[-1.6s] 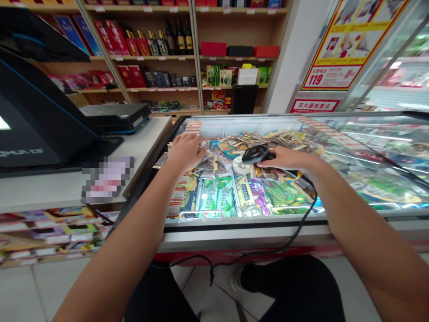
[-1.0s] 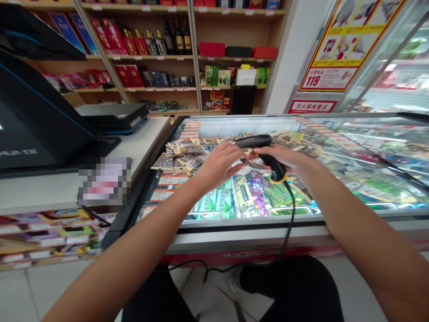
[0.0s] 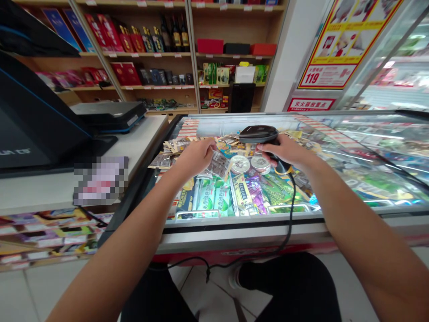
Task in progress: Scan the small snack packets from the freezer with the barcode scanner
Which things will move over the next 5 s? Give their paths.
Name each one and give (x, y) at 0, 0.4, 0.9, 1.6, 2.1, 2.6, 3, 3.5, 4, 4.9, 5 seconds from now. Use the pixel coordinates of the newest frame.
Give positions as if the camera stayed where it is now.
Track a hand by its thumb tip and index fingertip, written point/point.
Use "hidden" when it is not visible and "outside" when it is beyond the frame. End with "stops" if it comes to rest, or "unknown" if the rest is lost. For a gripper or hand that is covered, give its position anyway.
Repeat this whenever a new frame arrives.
black and yellow barcode scanner: (267, 143) (273, 138) (287, 129) (307, 119) (327, 110) (327, 108) (317, 114) (288, 135) (267, 155) (261, 152) (265, 144)
clear tan-edged packet of dark snack: (219, 165) (216, 183) stops
clear tan-edged packet of dark snack: hidden hidden hidden hidden hidden (277, 148) (273, 148) (242, 132) (211, 151) (212, 145) (195, 132)
left hand: (210, 149)/(216, 152) (221, 151)/(223, 147) (256, 136)/(239, 136) (282, 145)/(262, 136) unknown
right hand: (255, 150)/(265, 156) (259, 137)/(262, 140) (275, 122)/(275, 128) (298, 109)/(294, 116) (330, 95)/(320, 104) (333, 90)/(320, 103) (320, 99)/(311, 108) (279, 139)/(274, 143) (261, 166)/(265, 168) (251, 166)/(261, 169) (253, 155)/(261, 161)

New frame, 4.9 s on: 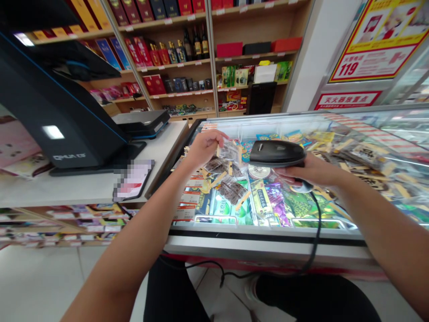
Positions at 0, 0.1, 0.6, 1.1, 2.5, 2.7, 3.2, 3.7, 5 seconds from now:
black and yellow barcode scanner: (285, 158) (289, 151) (293, 147) (300, 141) (298, 161) (300, 149) (316, 137) (319, 139) (303, 144)
clear tan-edged packet of dark snack: (230, 150) (213, 137) (208, 148) hidden hidden hidden hidden hidden hidden
clear tan-edged packet of dark snack: (217, 166) (217, 166) (217, 166) (234, 164) (240, 166) stops
left hand: (214, 144)/(220, 150) (200, 136)/(209, 139) (199, 143)/(207, 143) (236, 149)/(243, 144) (222, 165)/(235, 156) (218, 167)/(234, 159) (272, 174)/(286, 164) (274, 166)/(274, 169) (232, 146)/(227, 140)
right hand: (273, 174)/(284, 178) (275, 162)/(284, 168) (279, 154)/(282, 158) (292, 141)/(286, 145) (286, 175)/(301, 176) (287, 158)/(298, 163) (301, 136)/(300, 141) (303, 137)/(303, 145) (287, 148)/(295, 152)

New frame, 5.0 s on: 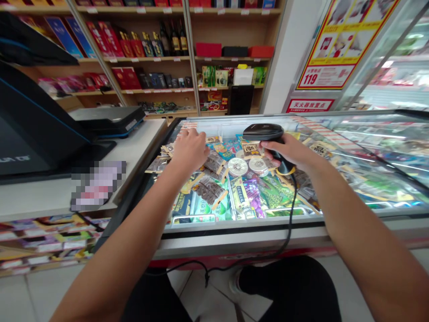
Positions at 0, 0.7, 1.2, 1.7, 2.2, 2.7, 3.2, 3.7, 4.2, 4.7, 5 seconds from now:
black and yellow barcode scanner: (270, 142) (284, 130) (266, 144) (263, 150) (291, 128) (293, 127) (312, 114) (287, 134) (267, 153) (269, 151) (284, 131)
clear tan-edged packet of dark snack: (209, 191) (209, 191) (209, 191) (209, 191) (209, 191) (217, 193) (224, 196) (231, 199) (236, 197) (238, 195) (226, 187)
clear tan-edged packet of dark snack: (251, 149) (260, 138) (215, 146) (215, 148) (210, 162) (206, 160) (206, 160) (206, 160) (206, 160) (206, 160) hidden
left hand: (209, 146)/(204, 139) (248, 146)/(248, 144) (204, 136)/(203, 139) (203, 136)/(202, 139) (206, 146)/(206, 148) (246, 170)/(243, 170) (263, 184)/(265, 178) (247, 179)/(243, 169) (249, 178)/(235, 165) (250, 175)/(235, 162) (235, 167)/(222, 159)
right hand: (258, 146)/(265, 149) (271, 126)/(274, 132) (255, 153)/(267, 158) (254, 162)/(267, 165) (283, 120)/(283, 126) (287, 116)/(286, 125) (322, 106)/(291, 125) (280, 125)/(276, 135) (256, 142)/(267, 159) (260, 137)/(260, 153) (286, 111)/(277, 128)

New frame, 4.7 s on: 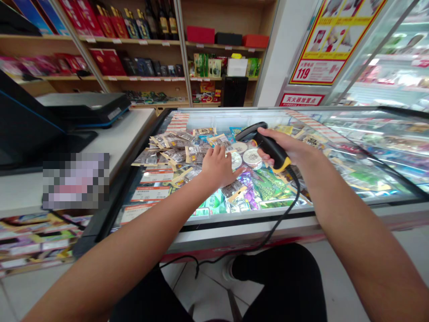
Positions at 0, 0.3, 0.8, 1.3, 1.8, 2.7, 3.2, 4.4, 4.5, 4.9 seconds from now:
black and yellow barcode scanner: (263, 143) (279, 122) (292, 115) (296, 112) (261, 139) (260, 145) (261, 146) (255, 149) (254, 150) (251, 151)
clear tan-edged packet of dark snack: (232, 189) (220, 180) stops
clear tan-edged packet of dark snack: hidden hidden hidden (255, 145) (206, 145) (212, 148) stops
left hand: (244, 168)/(228, 156) (229, 160)/(215, 152) (267, 170)/(265, 156) (245, 144)/(242, 150) (198, 124)/(201, 127) (201, 129)/(202, 131) (201, 129)/(202, 132) (204, 131)/(205, 134) stops
right hand: (255, 129)/(255, 145) (283, 101)/(273, 120) (300, 93)/(285, 112) (307, 90)/(289, 107) (258, 150)/(258, 152) (256, 158)/(269, 161) (256, 158)/(268, 159) (251, 160)/(266, 166) (249, 161)/(263, 165) (246, 163)/(261, 166)

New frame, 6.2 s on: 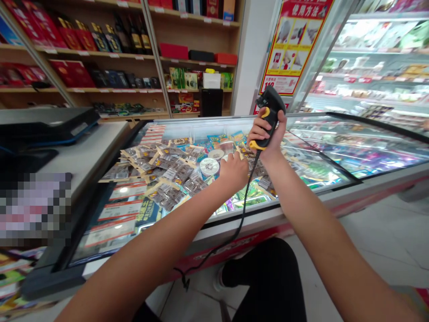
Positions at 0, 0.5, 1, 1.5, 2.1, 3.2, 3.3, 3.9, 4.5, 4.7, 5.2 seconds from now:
black and yellow barcode scanner: (267, 115) (232, 146) (220, 156) (224, 144) (252, 126) (247, 155) (246, 155) (250, 137) (253, 138) (247, 145) (238, 156)
clear tan-edged packet of dark snack: (247, 162) (186, 151) (176, 162) (170, 160) (171, 167) hidden hidden hidden hidden hidden hidden
clear tan-edged packet of dark snack: hidden hidden hidden hidden (265, 183) (265, 183) (265, 183) (265, 183) (247, 183) (224, 176) (206, 168)
left hand: (251, 178)/(245, 165) (178, 149)/(183, 138) (168, 148)/(174, 143) (163, 143)/(162, 135) (224, 176)/(230, 164) (215, 176)/(209, 167) (215, 175)/(209, 166) (218, 172)/(215, 165) (246, 198)/(250, 182) (225, 183)/(228, 174) (202, 175)/(206, 168)
right hand: (280, 111)/(257, 117) (235, 153)/(225, 151) (219, 169)/(215, 161) (220, 155)/(224, 153) (244, 121)/(246, 127) (242, 165)/(249, 164) (241, 164)/(251, 163) (238, 142)/(246, 144) (243, 135)/(244, 144) (239, 150)/(240, 153) (233, 167)/(243, 166)

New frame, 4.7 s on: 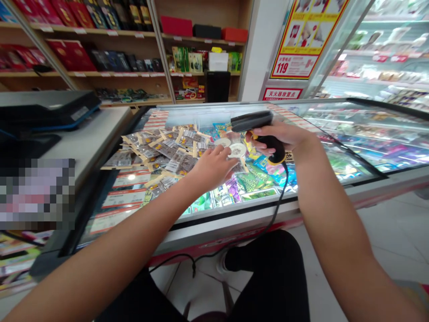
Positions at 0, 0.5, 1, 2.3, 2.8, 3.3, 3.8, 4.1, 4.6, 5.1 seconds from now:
black and yellow barcode scanner: (260, 131) (248, 144) (267, 120) (286, 113) (232, 148) (229, 153) (287, 102) (307, 95) (299, 98) (258, 131)
clear tan-edged packet of dark snack: (231, 165) (212, 157) (212, 156) hidden hidden hidden hidden hidden hidden hidden
clear tan-edged packet of dark snack: hidden hidden hidden (236, 132) (199, 150) (197, 153) (208, 146) (208, 146) (208, 146) hidden
clear tan-edged packet of dark snack: hidden hidden hidden hidden hidden hidden hidden hidden (251, 132) (204, 143)
left hand: (232, 173)/(235, 163) (207, 164)/(211, 156) (210, 159)/(207, 151) (227, 126)/(228, 127) (193, 142)/(185, 153) (191, 145)/(187, 155) (179, 135)/(178, 130) (237, 158)/(238, 145) (248, 137)/(248, 141) (194, 125)/(199, 127)
right hand: (251, 136)/(250, 140) (242, 156)/(253, 155) (253, 118)/(260, 122) (289, 109)/(279, 120) (232, 163)/(233, 157) (231, 165)/(238, 162) (282, 94)/(280, 104) (319, 87)/(303, 99) (313, 88)/(292, 105) (248, 140)/(255, 142)

